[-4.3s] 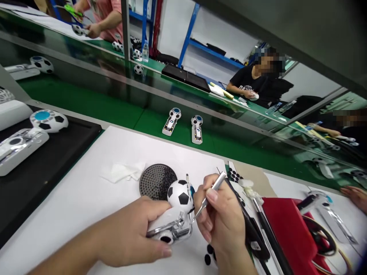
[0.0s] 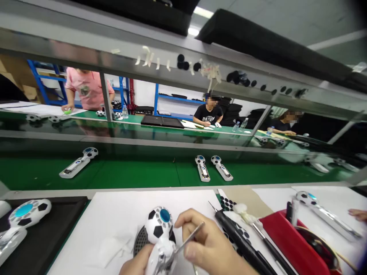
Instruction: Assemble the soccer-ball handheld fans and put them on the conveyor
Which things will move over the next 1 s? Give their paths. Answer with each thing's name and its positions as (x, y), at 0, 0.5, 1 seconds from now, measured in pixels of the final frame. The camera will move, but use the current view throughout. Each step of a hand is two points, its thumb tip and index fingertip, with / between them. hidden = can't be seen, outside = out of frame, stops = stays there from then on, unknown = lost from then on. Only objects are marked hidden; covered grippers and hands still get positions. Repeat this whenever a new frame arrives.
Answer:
flat metal pry tool: (188, 239) (158, 219) (136, 203)
right hand: (185, 262)/(174, 232) (174, 155)/(177, 155) (160, 178)/(158, 172)

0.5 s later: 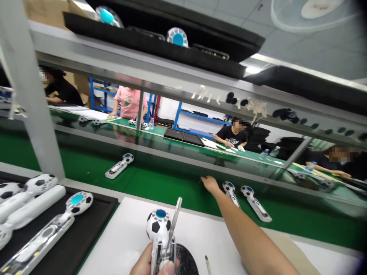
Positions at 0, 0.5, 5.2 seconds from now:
flat metal pry tool: (184, 241) (168, 215) (221, 254)
right hand: (198, 175)/(200, 175) (194, 200)/(189, 192) unknown

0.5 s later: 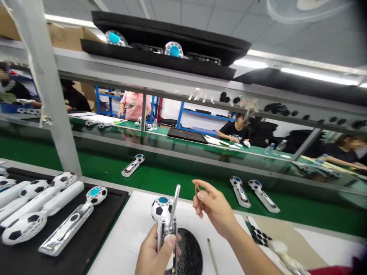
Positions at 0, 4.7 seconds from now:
flat metal pry tool: (174, 208) (225, 243)

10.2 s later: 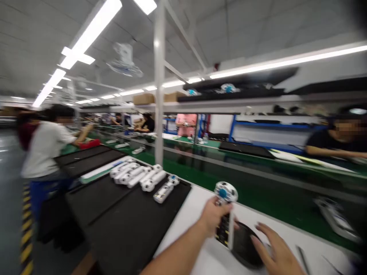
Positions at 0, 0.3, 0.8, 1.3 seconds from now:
soccer-ball handheld fan: (225, 215) (211, 206) (241, 233) (267, 258)
black round perforated screw tray: (247, 244) (241, 242) (255, 223) (252, 219)
left hand: (226, 199)/(228, 199) (213, 198)/(213, 197) (244, 223)/(243, 222) (264, 239)/(271, 257)

